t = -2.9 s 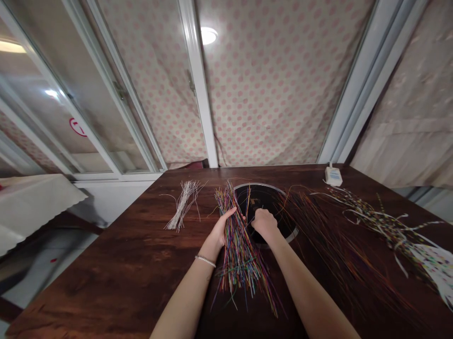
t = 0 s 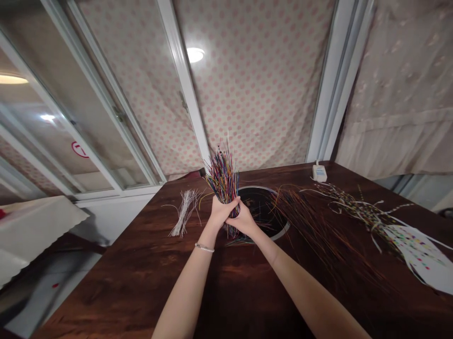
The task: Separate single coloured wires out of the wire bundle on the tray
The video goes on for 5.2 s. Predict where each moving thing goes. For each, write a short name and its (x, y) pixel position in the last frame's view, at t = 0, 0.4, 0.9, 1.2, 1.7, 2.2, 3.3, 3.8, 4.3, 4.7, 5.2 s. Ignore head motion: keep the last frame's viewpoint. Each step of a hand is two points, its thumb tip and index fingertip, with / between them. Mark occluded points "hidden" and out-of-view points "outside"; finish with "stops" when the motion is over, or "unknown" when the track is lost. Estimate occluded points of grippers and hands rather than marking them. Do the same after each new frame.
multicoloured wire bundle: (226, 190) (229, 182) (227, 189) (216, 194) (222, 229) (223, 240) (224, 242) (224, 240) (223, 242) (221, 246) (220, 252)
left hand: (240, 198)/(234, 196) (242, 192)/(237, 189) (239, 199)/(233, 199) (224, 181)/(221, 183) (225, 207)/(222, 208) (229, 218)/(224, 217) (229, 219)/(225, 218) (230, 220)/(225, 219) (228, 221)/(227, 221) (225, 223)/(224, 222) (225, 227)/(221, 211)
right hand: (226, 219)/(228, 202) (222, 212)/(225, 195) (224, 219)/(226, 204) (222, 221)/(223, 202) (255, 256)/(249, 239) (254, 260)/(249, 255) unknown

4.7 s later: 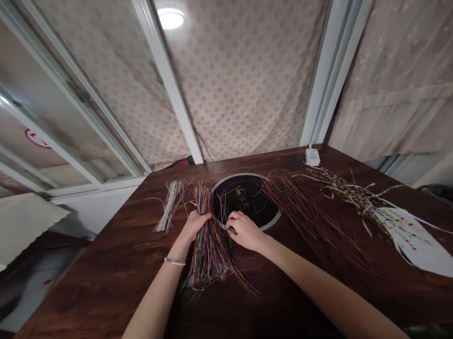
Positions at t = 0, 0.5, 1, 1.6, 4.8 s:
left hand: (213, 215)/(212, 215) (213, 220)/(208, 204) (216, 221)/(209, 208) (216, 222)/(210, 209) (183, 186)/(180, 186)
right hand: (230, 230)/(227, 230) (241, 226)/(239, 222) (259, 221)/(260, 224) (261, 217)/(262, 219) (254, 222)/(254, 221)

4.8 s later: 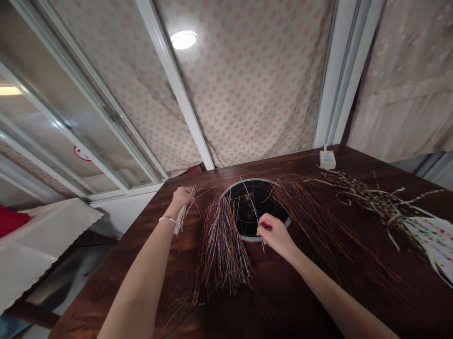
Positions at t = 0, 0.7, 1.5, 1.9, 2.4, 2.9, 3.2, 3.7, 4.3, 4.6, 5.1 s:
single blue wire: (253, 209) (254, 207) (254, 207) (254, 206) (253, 209) (245, 196) (243, 202) (237, 206) (233, 206) (243, 208) (256, 207)
left hand: (193, 192)/(191, 192) (161, 167)/(165, 164) (233, 186)/(230, 186) (174, 125)/(175, 127) (193, 190)/(190, 181) (256, 213)/(261, 212) (251, 217)/(256, 216) (249, 221)/(254, 217) (244, 218)/(249, 217) (247, 220)/(252, 220) (256, 226)/(261, 231)
right hand: (260, 229)/(260, 228) (261, 228)/(262, 227) (259, 227)/(260, 228) (261, 226)/(262, 227) (258, 225)/(258, 227) (255, 222)/(254, 227) (254, 223)/(253, 227) (251, 227)/(250, 232) (263, 219)/(261, 214) (286, 213)/(288, 214) (255, 224)/(253, 224)

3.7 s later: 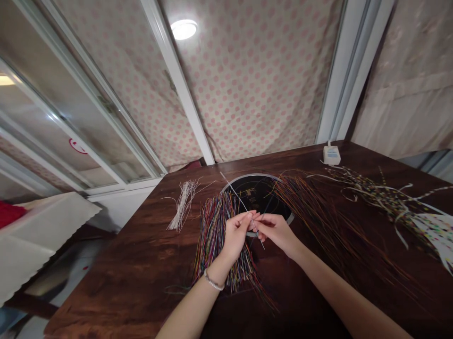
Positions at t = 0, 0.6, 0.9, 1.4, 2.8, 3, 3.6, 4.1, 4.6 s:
single blue wire: (239, 201) (235, 200) (245, 203) (259, 202) (264, 203) (264, 203) (253, 200) hidden hidden
single white wire: hidden hidden hidden (258, 240) (256, 240) (256, 241) (258, 224) stops
left hand: (253, 216)/(257, 212) (246, 213)/(251, 212) (250, 215)/(255, 215) (259, 222)/(265, 226) (259, 221)/(261, 226) (259, 221)/(259, 226) (257, 221)/(259, 219) (236, 208)/(237, 207) (254, 218)/(251, 217)
right hand: (254, 223)/(253, 227) (266, 214)/(264, 209) (290, 208)/(292, 209) (259, 219)/(256, 219) (260, 220)/(260, 223) (260, 221)/(260, 224) (258, 228)/(258, 229) (260, 225)/(256, 224) (258, 221)/(254, 221)

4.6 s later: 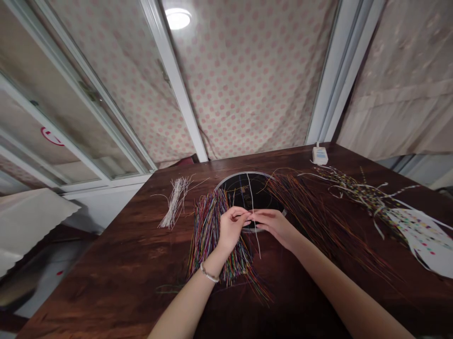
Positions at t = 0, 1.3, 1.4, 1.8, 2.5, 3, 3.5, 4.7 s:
single white wire: (254, 217) (175, 205) (171, 204) hidden hidden hidden hidden hidden
few orange and purple wires: hidden hidden hidden hidden hidden hidden (290, 219) (277, 215)
right hand: (254, 217)/(250, 217) (280, 204)/(277, 200) (281, 204)/(277, 201) (296, 209)/(293, 205) (262, 226)/(263, 228) (296, 220)/(299, 218) (289, 218)/(290, 221) (280, 221)/(282, 224)

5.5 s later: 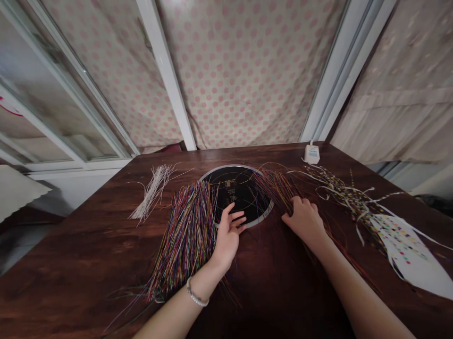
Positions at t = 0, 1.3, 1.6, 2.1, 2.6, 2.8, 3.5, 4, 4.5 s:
bunch of long red and orange wires: (289, 200) (282, 207) (283, 208) (283, 208) (281, 205) stops
few orange and purple wires: hidden hidden hidden hidden (257, 214) (254, 218) (247, 217) (245, 215) (251, 220)
left hand: (239, 228)/(235, 207) (241, 219)/(246, 212) (241, 221)/(246, 212) (243, 218)/(250, 210) (257, 223)/(258, 215) (257, 224)/(255, 215) (252, 220)/(253, 214) (255, 221)/(254, 212) (251, 219)/(247, 209)
right hand: (287, 212)/(293, 203) (287, 208)/(289, 201) (286, 214)/(289, 209) (283, 206)/(287, 214) (263, 224)/(268, 231) (257, 229)/(260, 237) (257, 229)/(259, 238) (257, 230)/(258, 234) (255, 229)/(255, 232)

